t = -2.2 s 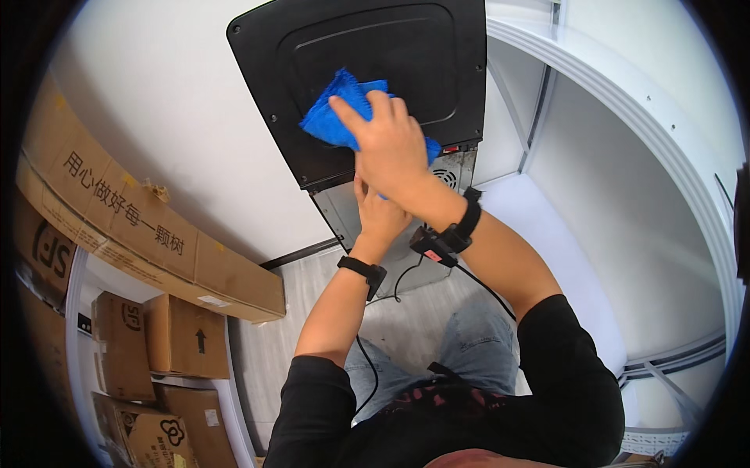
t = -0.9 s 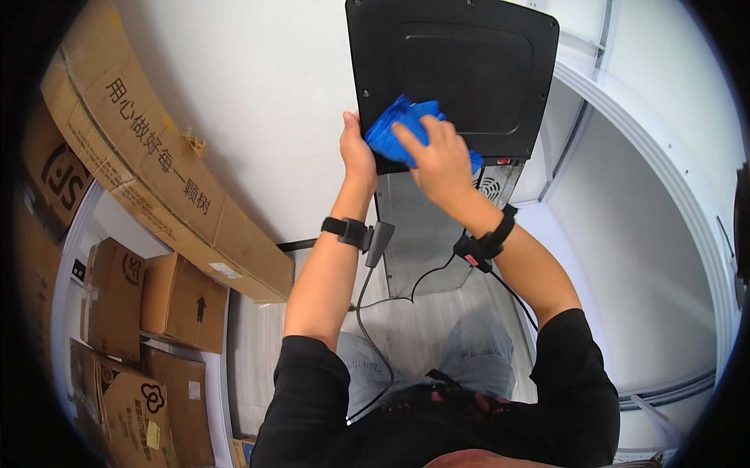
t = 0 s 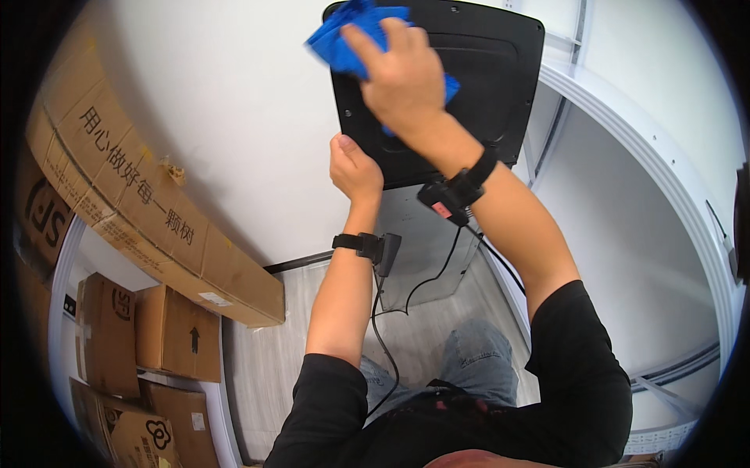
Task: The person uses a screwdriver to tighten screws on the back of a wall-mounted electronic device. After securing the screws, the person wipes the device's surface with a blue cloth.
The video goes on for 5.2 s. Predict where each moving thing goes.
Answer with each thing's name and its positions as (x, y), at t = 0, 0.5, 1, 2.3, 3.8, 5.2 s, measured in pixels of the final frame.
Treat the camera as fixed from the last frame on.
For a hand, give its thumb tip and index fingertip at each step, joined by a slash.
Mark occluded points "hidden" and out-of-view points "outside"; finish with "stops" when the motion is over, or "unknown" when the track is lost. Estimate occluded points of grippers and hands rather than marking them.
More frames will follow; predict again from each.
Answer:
blue cloth: (366, 47) (454, 35) (462, 42) (499, 178) (421, 208) (412, 269)
black power cord: (438, 275) (438, 275) (438, 275) (438, 275) (395, 279) (382, 272)
left hand: (341, 136)/(347, 140) (336, 136)/(347, 148) (330, 137)/(341, 153) (325, 135)/(334, 142) (411, 285)/(409, 292) (380, 280)/(377, 287)
right hand: (370, 57)/(353, 35) (456, 39)/(465, 8) (458, 54)/(467, 27) (489, 195)/(506, 170) (429, 223)/(416, 209) (412, 277)/(397, 275)

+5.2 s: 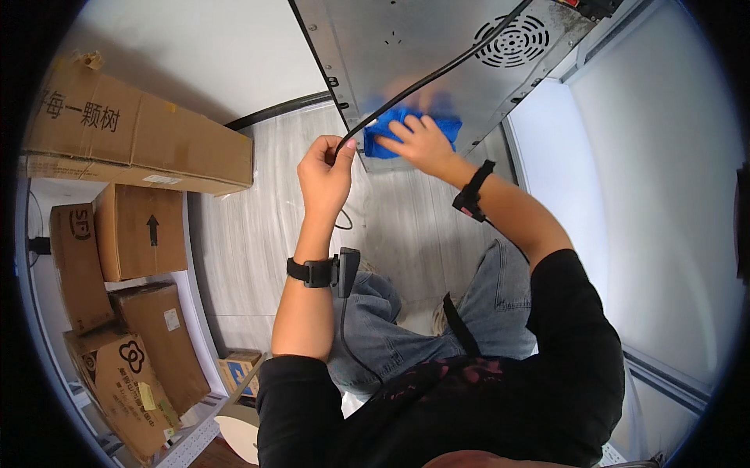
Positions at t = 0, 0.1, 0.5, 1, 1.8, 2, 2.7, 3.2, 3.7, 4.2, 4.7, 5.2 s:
blue cloth: (404, 129) (411, 109) (432, 123) (452, 118) (460, 121) (457, 137) (456, 124) (442, 129) (405, 133) (404, 162) (415, 179) (419, 184)
black power cord: (357, 129) (360, 134) (364, 136) (397, 132) (397, 121) (402, 120) (400, 115) (394, 120) (392, 157) (371, 146) (385, 152) (403, 155)
left hand: (350, 141)/(345, 151) (351, 150)/(346, 159) (351, 155)/(346, 167) (388, 148)/(383, 150) (395, 153)/(404, 122) (405, 149)/(415, 126) (409, 146)/(414, 134) (393, 150)/(390, 148) (349, 162)/(350, 159) (358, 150)/(360, 146) (375, 157)/(380, 144) (394, 158)/(396, 144)
right hand: (403, 139)/(380, 133) (414, 120)/(392, 113) (438, 129)/(415, 123) (457, 127)/(441, 111) (450, 134)/(476, 114) (442, 139)/(474, 126) (440, 127)/(482, 123) (433, 144)/(441, 126) (388, 151)/(380, 143) (393, 174)/(384, 169) (407, 183)/(398, 180) (418, 181)/(411, 170)

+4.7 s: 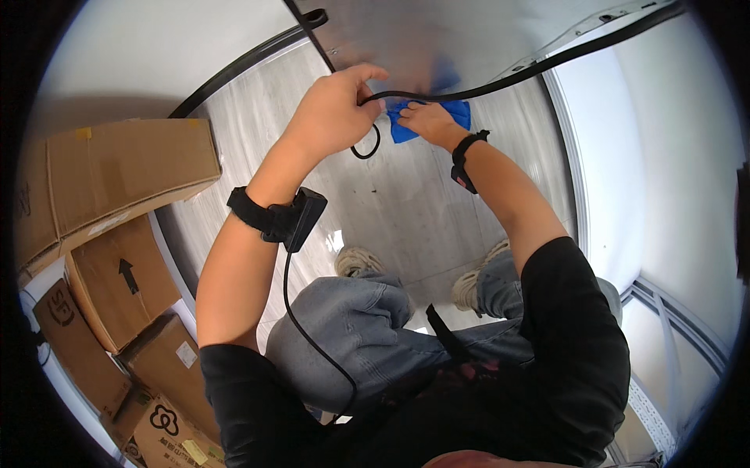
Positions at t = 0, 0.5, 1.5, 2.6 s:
blue cloth: (427, 118) (431, 123) (461, 107) (495, 77)
black power cord: (398, 94) (421, 94) (421, 89) (409, 90)
left hand: (379, 103)/(381, 81) (407, 99)/(404, 78) (399, 103)/(400, 92) (372, 116)/(372, 116)
right hand: (416, 125)/(404, 122) (430, 120)/(418, 108) (460, 112)/(447, 101) (482, 92)/(465, 85)

